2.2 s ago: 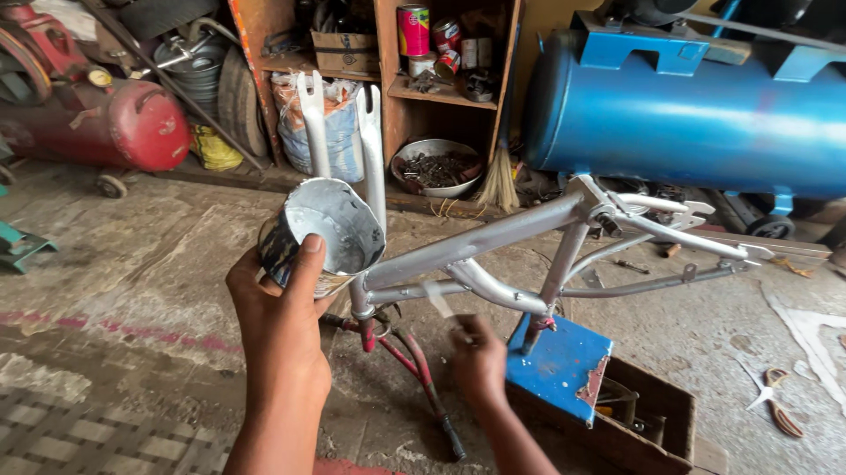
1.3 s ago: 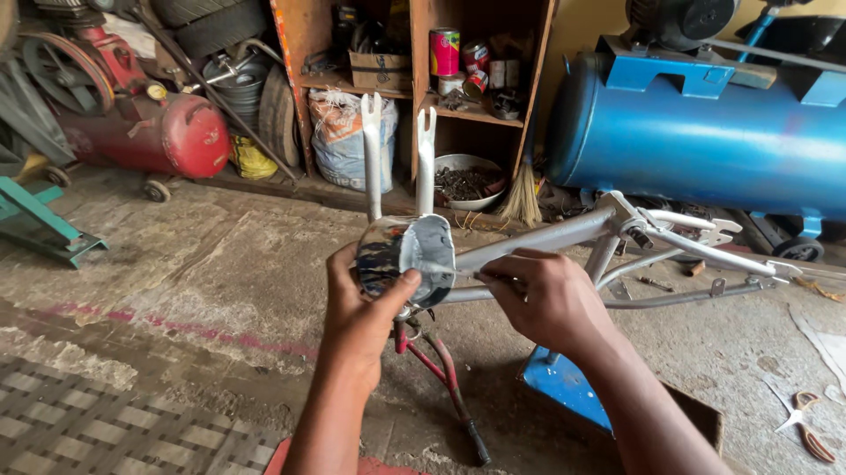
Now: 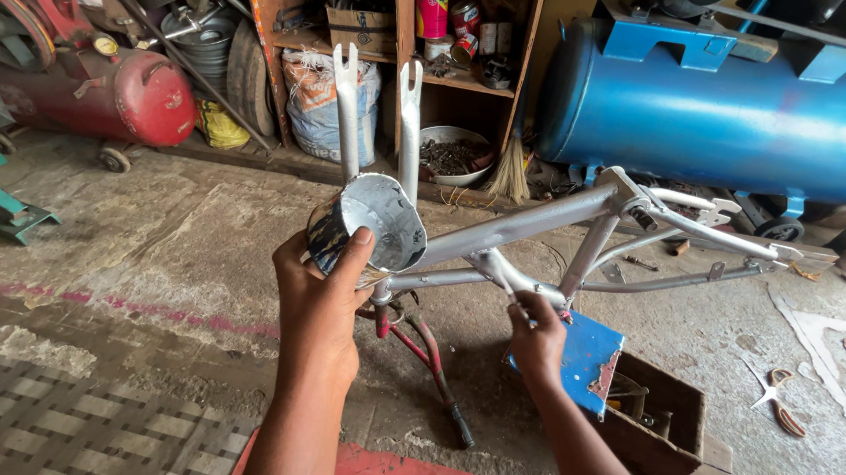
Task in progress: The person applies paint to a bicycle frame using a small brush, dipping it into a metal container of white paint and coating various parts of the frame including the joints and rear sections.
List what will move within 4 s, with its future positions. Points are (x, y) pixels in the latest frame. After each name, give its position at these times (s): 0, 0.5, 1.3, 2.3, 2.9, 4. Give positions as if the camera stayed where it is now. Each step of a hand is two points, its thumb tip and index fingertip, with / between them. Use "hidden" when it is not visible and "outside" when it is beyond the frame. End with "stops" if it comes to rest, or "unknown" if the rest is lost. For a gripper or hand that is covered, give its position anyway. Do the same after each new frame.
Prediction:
metal paint can: (368, 230) (368, 232) (367, 227) (448, 243) (522, 250) (576, 256)
small white brush: (513, 296) (508, 300) (498, 306) (562, 329) (571, 356) (622, 311)
left hand: (365, 235)/(323, 229) (367, 236)/(336, 228) (366, 234)/(323, 228) (425, 258)/(410, 244) (514, 253)/(473, 246) (573, 263)/(524, 245)
right hand: (511, 306)/(514, 296) (511, 312)/(513, 300) (502, 320)/(505, 310) (550, 347)/(553, 339) (576, 373)/(579, 363) (638, 324)/(631, 316)

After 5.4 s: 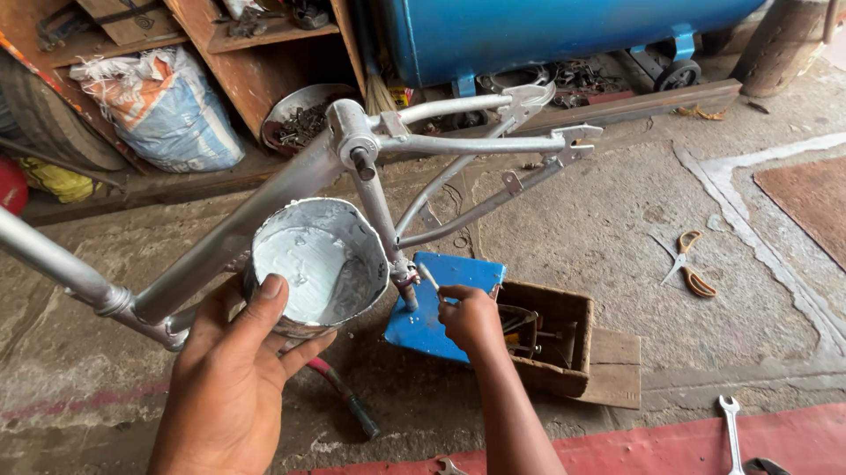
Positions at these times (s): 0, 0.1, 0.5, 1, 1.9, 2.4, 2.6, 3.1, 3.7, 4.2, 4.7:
metal paint can: (319, 265) (323, 265) (325, 269) (316, 269) (323, 269) (322, 264) (321, 257) (334, 262) (331, 260) (329, 274) (331, 277)
small white brush: (435, 285) (433, 282) (418, 297) (405, 308) (468, 269) (387, 322) (374, 332) (434, 275) (429, 268) (435, 256) (484, 251)
left hand: (270, 286)/(270, 256) (275, 288)/(271, 255) (284, 290)/(279, 275) (270, 289)/(270, 269) (283, 282)/(283, 264) (276, 292)/(271, 270) (272, 283)/(268, 249) (288, 281)/(290, 260) (295, 275)/(288, 266) (291, 284)/(287, 269) (292, 286)/(282, 281)
right hand: (440, 306)/(441, 290) (439, 309)/(438, 290) (422, 321)/(426, 301) (423, 321)/(416, 312) (480, 288)/(478, 275) (393, 309)/(397, 299) (381, 327)/(391, 314) (456, 290)/(448, 273) (444, 286)/(436, 269) (434, 270)/(434, 261) (489, 268)/(489, 256)

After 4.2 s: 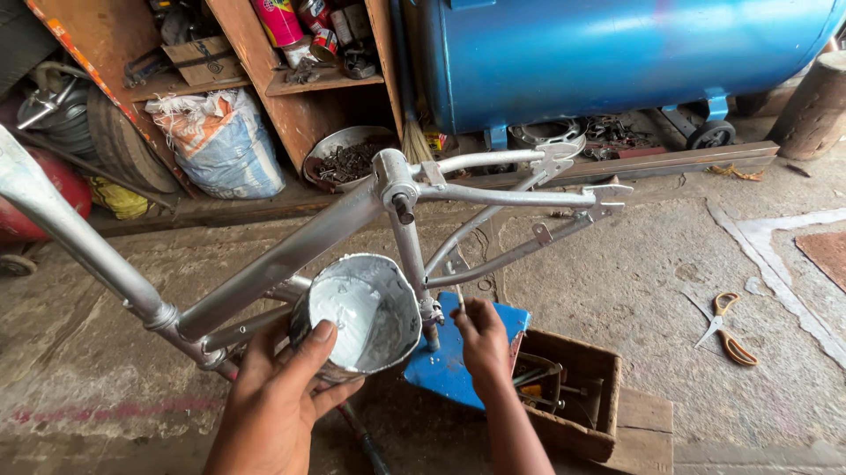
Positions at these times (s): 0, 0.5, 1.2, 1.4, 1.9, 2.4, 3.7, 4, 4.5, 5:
metal paint can: (358, 315) (359, 318) (365, 336) (363, 334) (352, 318) (322, 330) (332, 322) (333, 319) (331, 315) (337, 295)
small white brush: (460, 300) (509, 298) (427, 358) (436, 356) (470, 327) (452, 343) (471, 321) (483, 316) (490, 307) (508, 255)
left hand: (322, 324)/(319, 307) (323, 325)/(313, 318) (375, 351)/(328, 312) (370, 350)/(326, 316) (338, 324)/(309, 314) (299, 340)/(286, 323) (308, 331)/(292, 316) (308, 328)/(293, 317) (301, 326)/(292, 315) (302, 290)/(293, 297)
right hand: (458, 314)/(458, 304) (514, 317)/(514, 304) (462, 361)/(452, 349) (469, 363)/(458, 345) (484, 359)/(474, 346) (471, 346)/(463, 337) (488, 325)/(480, 319) (496, 329)/(490, 317) (496, 327)/(499, 317) (514, 287)/(511, 285)

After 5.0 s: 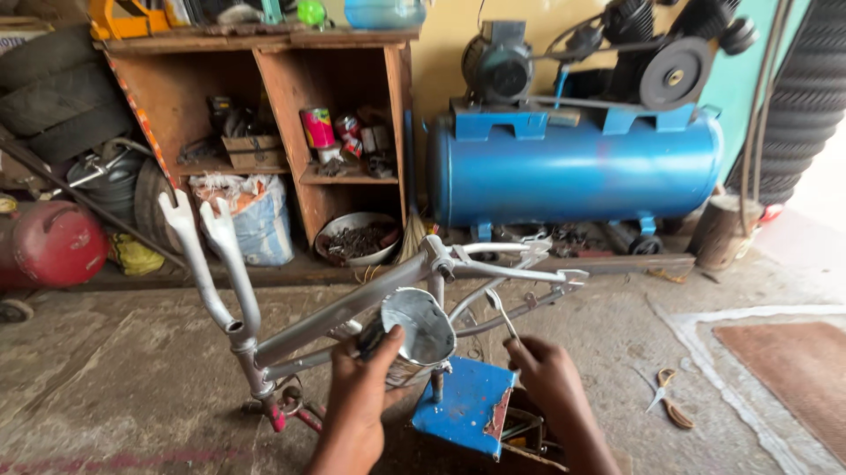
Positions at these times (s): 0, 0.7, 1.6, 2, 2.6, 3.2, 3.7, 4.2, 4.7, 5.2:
metal paint can: (410, 335) (449, 323) (664, 246) (665, 266) (704, 253) (719, 256) (661, 258) hidden hidden hidden
small white brush: (508, 323) (504, 309) (729, 329) (730, 335) (772, 307) hidden hidden hidden hidden hidden
silver bicycle frame with pink handlebars: (352, 310) (352, 310) (364, 327) (415, 288) (393, 306) (234, 298) (299, 369) (228, 423) (157, 473) (212, 452)
left hand: (396, 328)/(374, 337) (416, 315)/(433, 317) (287, 408)/(286, 408) (326, 371)/(314, 379) (388, 240)/(388, 251) (256, 187)/(267, 185) (184, 261)/(203, 228) (68, 343)/(74, 324) (22, 454)/(49, 424) (56, 435)/(92, 400)
right hand: (513, 345)/(509, 346) (501, 310)/(490, 332) (706, 287)/(684, 287) (730, 275)/(690, 300) (760, 267)/(716, 288) (754, 302)/(712, 306) (709, 311)/(676, 305) (199, 324)/(168, 324) (97, 380)/(67, 365) (221, 313)/(191, 329)

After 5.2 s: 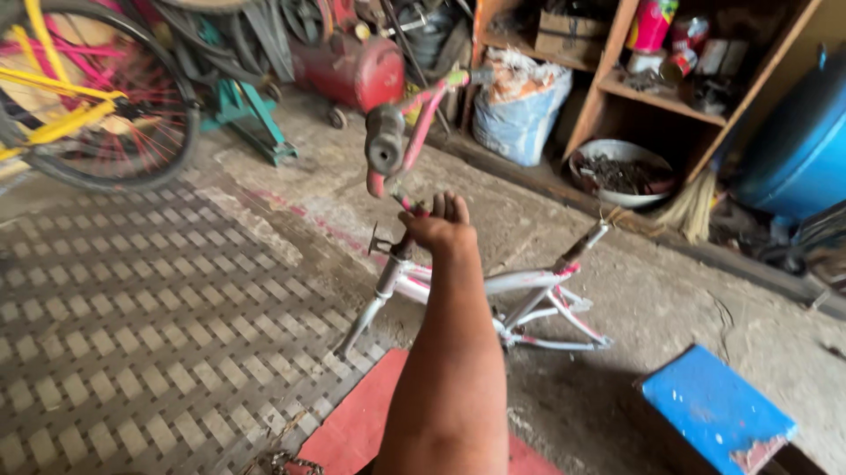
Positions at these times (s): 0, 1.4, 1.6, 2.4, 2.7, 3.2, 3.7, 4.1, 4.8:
metal paint can: hidden (461, 229) (475, 235) (465, 226) (434, 219) (346, 236) (318, 238) (319, 244) (293, 233)
small white brush: hidden (549, 232) (542, 243) (535, 237) (523, 228) (460, 278) (422, 277) (439, 264) (392, 304)
left hand: (397, 217)/(421, 203) (440, 237)/(437, 231) (464, 241)/(447, 224) (455, 233)/(428, 225) (405, 217)/(416, 230) (310, 232)/(321, 240) (288, 238)/(295, 243) (289, 246)/(296, 250) (265, 238)/(272, 244)
right hand: (545, 177)/(517, 180) (574, 258)/(568, 234) (568, 262)/(562, 242) (568, 253)/(556, 247) (556, 247)/(546, 241) (464, 289)/(460, 281) (422, 295)/(428, 277) (442, 285)/(443, 267) (384, 307)/(395, 296)

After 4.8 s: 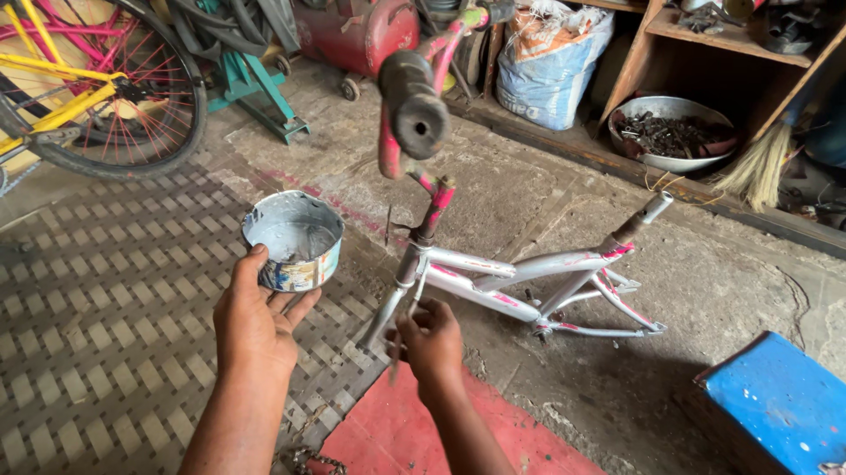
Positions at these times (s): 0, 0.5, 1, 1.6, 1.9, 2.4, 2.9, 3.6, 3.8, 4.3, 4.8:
metal paint can: (293, 240) (289, 242) (302, 240) (300, 236) (306, 233) (313, 235) (323, 238) (369, 279) (358, 265) (341, 257) (333, 254)
small white brush: (411, 311) (463, 284) (467, 285) (414, 295) (432, 302) (445, 307) (441, 303) (426, 313) (419, 308) (448, 288) (436, 292)
left hand: (259, 250)/(272, 252) (253, 252)/(267, 253) (268, 250)/(280, 249) (267, 246)/(276, 249) (271, 244)/(283, 245) (280, 245)/(289, 244) (290, 246)/(299, 248) (342, 297)/(353, 300) (335, 290)/(331, 296) (318, 283)/(317, 284) (311, 281)/(313, 278)
right hand: (402, 315)/(413, 301) (464, 306)/(470, 292) (477, 294)/(476, 286) (427, 305)/(426, 295) (447, 318)/(445, 304) (463, 317)/(458, 305) (456, 312)/(455, 303) (422, 309)/(428, 305) (410, 307)/(418, 304) (441, 312)/(448, 301) (434, 288)/(433, 286)

